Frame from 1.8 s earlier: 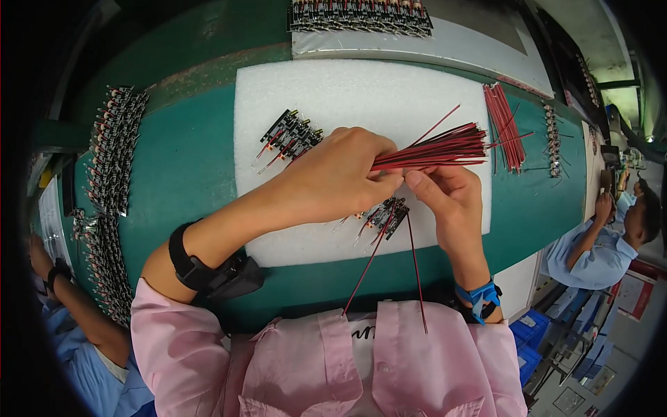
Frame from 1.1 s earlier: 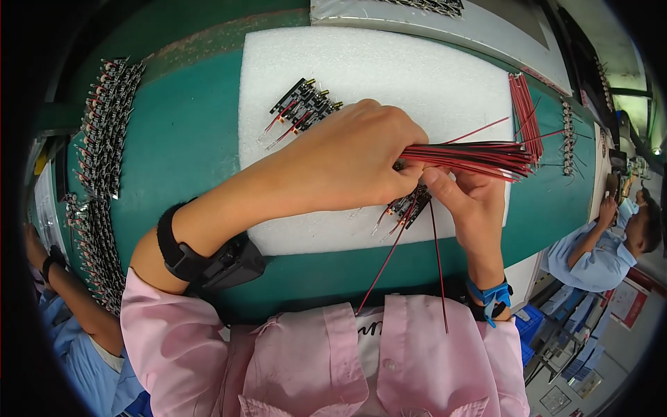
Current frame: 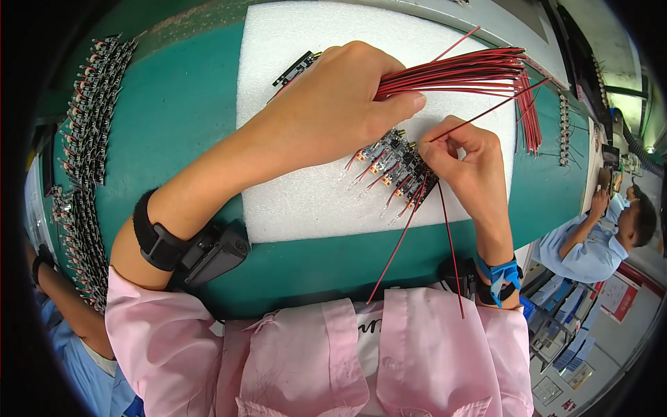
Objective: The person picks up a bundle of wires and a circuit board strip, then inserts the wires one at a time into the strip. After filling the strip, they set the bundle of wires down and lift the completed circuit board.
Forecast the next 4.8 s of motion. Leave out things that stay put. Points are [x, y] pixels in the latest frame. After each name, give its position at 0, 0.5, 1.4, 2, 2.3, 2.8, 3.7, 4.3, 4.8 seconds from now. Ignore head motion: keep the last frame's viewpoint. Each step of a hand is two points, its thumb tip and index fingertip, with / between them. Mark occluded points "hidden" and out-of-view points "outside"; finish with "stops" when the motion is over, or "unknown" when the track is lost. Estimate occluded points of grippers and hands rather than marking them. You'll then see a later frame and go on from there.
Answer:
bundle of red and black wires: [438, 75] [436, 74] [442, 75] [420, 34] [419, 27] [414, 17] [417, 29] [437, 62] [432, 86]
single red wire: [487, 112] [490, 127] [488, 141] [445, 177] [419, 198] [376, 232] [399, 234] stops
single red wire: hidden hidden hidden hidden hidden hidden [521, 53] [528, 50] [512, 65]
left hand: [414, 101]/[379, 112] [414, 102]/[377, 111] [420, 107]/[392, 113] [416, 76]/[387, 89] [425, 73]/[392, 84] [435, 57]/[423, 82] [432, 65]/[417, 87] [426, 104]/[415, 104] [407, 111]/[395, 102]
right hand: [426, 151]/[428, 152] [424, 151]/[427, 149] [430, 155]/[433, 153] [435, 159]/[431, 150] [441, 161]/[429, 150] [441, 162]/[426, 152] [461, 75]/[447, 85] [453, 88]/[440, 96] [422, 113]/[419, 109]

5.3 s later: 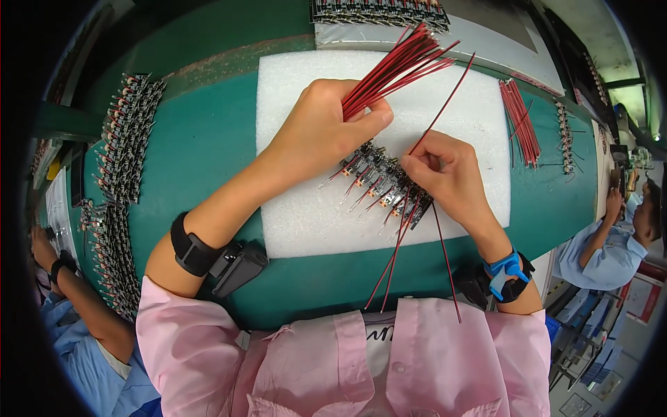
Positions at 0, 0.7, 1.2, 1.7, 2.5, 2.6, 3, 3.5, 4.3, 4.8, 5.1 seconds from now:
bundle of red and black wires: [386, 76] [393, 81] [394, 83] [392, 79] [373, 56] [361, 45] [403, 71] [405, 80] [400, 88] [361, 61] [360, 61]
single red wire: [442, 108] [456, 118] [457, 121] [453, 139] [408, 251] stops
single red wire: hidden hidden hidden hidden [415, 82] [435, 69] [464, 72] [445, 88] [453, 100] [447, 103] [447, 104]
left hand: [388, 117]/[376, 122] [390, 118]/[379, 121] [390, 120]/[380, 123] [392, 115]/[379, 120] [409, 64]/[426, 95] [396, 61]/[409, 90] [420, 117]/[404, 135] [412, 132]/[404, 138] [395, 130]/[371, 144] [389, 81]/[359, 123] [389, 81]/[359, 123]
right hand: [407, 163]/[414, 168] [410, 162]/[418, 166] [409, 162]/[416, 167] [408, 167]/[412, 165] [416, 125]/[418, 135] [425, 121]/[426, 132] [434, 105]/[435, 113] [425, 113]/[429, 118] [409, 150]/[411, 154] [399, 153]/[406, 158] [399, 152]/[406, 156]

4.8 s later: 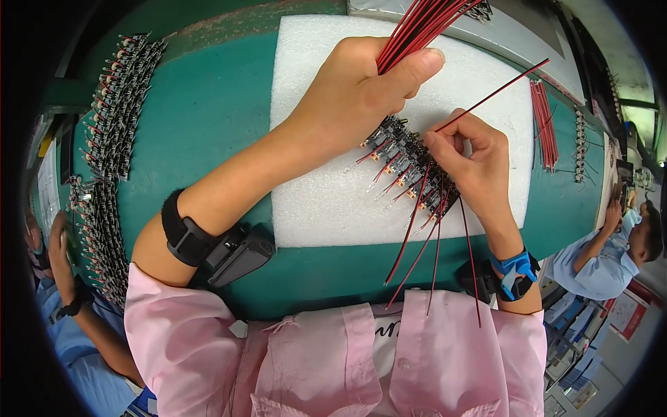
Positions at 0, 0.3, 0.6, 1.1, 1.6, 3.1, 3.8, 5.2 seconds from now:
bundle of red and black wires: [412, 33] [411, 33] [412, 33] [373, 20] [404, 28] [450, 82] [412, 31] [389, 11]
single red wire: [490, 96] [489, 97] [490, 97] [450, 151] [399, 213] stops
single red wire: hidden hidden hidden hidden [455, 42] [519, 73] [468, 69] [462, 133]
left hand: [443, 61]/[398, 102] [443, 61]/[398, 102] [445, 60]/[400, 101] [411, 31]/[415, 71] [449, 39]/[464, 74] [424, 111]/[408, 118] [413, 75]/[387, 89] [415, 44]/[407, 71]
right hand: [428, 139]/[435, 145] [428, 138]/[434, 144] [430, 139]/[434, 146] [433, 148]/[432, 143] [433, 99]/[430, 107] [439, 117]/[433, 114] [420, 124]/[427, 130] [425, 128]/[420, 121]

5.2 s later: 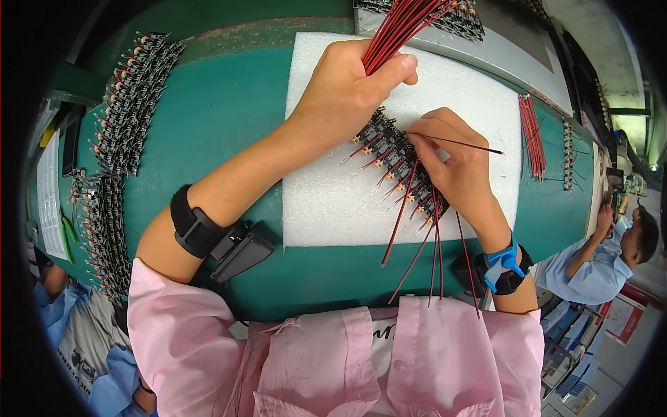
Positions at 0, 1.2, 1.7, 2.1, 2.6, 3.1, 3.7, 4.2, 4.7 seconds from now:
bundle of red and black wires: [394, 33] [399, 36] [379, 28] [386, 36] [402, 23] [431, 67] [439, 74] [408, 45] [403, 44]
single red wire: [454, 142] [451, 161] [417, 189] [389, 212] stops
single red wire: hidden hidden hidden hidden [475, 60] [470, 64] [482, 70] [450, 72] [448, 74]
left hand: [415, 63]/[407, 88] [416, 70]/[408, 91] [410, 55]/[408, 82] [421, 42]/[435, 72] [421, 54]/[424, 83] [436, 109]/[423, 110] [408, 109]/[390, 112] [404, 94]/[374, 103] [403, 85]/[371, 96]
right hand: [421, 139]/[417, 132] [424, 141]/[421, 134] [420, 149]/[420, 140] [425, 123]/[425, 117] [459, 97]/[452, 105] [453, 93]/[444, 100] [424, 115]/[423, 115] [408, 122]/[414, 129] [404, 120]/[414, 131]

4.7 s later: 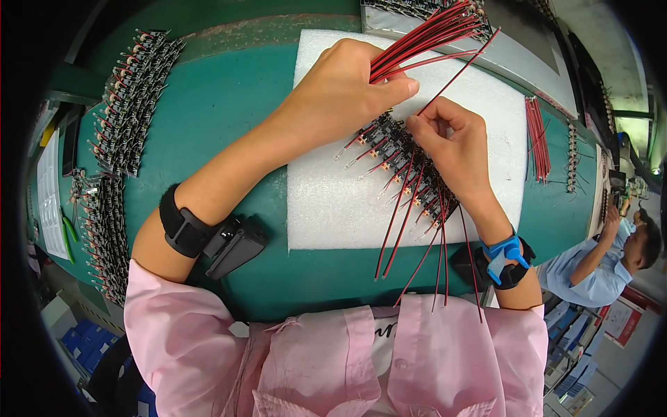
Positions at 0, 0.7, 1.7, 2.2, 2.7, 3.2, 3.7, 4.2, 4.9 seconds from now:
bundle of red and black wires: [414, 44] [416, 46] [420, 46] [421, 50] [422, 51] [422, 49] [419, 46] [407, 38] [367, 29]
single red wire: [456, 75] hidden [463, 83] [460, 76] [464, 80] [458, 78] [454, 86] [455, 99] [379, 196]
left hand: [412, 87]/[379, 97] [410, 86]/[381, 98] [412, 87]/[387, 99] [411, 87]/[385, 100] [413, 90]/[389, 99] [412, 90]/[385, 101] [411, 87]/[387, 99] [411, 80]/[384, 91] [396, 28]/[414, 52]

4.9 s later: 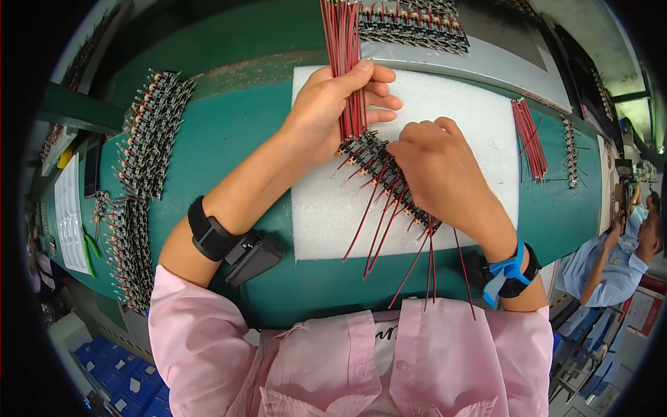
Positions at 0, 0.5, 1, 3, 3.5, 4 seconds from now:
bundle of red and black wires: [346, 63] [357, 40] [394, 68] [366, 64] [365, 63] [317, 68]
single red wire: hidden [439, 66] [460, 61] hidden [425, 85] hidden
left hand: [371, 58]/[390, 77] [388, 64]/[401, 86] [400, 111]/[392, 122] [377, 98]/[363, 108] [376, 97]/[362, 108] [331, 52]/[355, 73]
right hand: [404, 151]/[404, 148] [417, 102]/[416, 113] [418, 97]/[418, 105] unknown

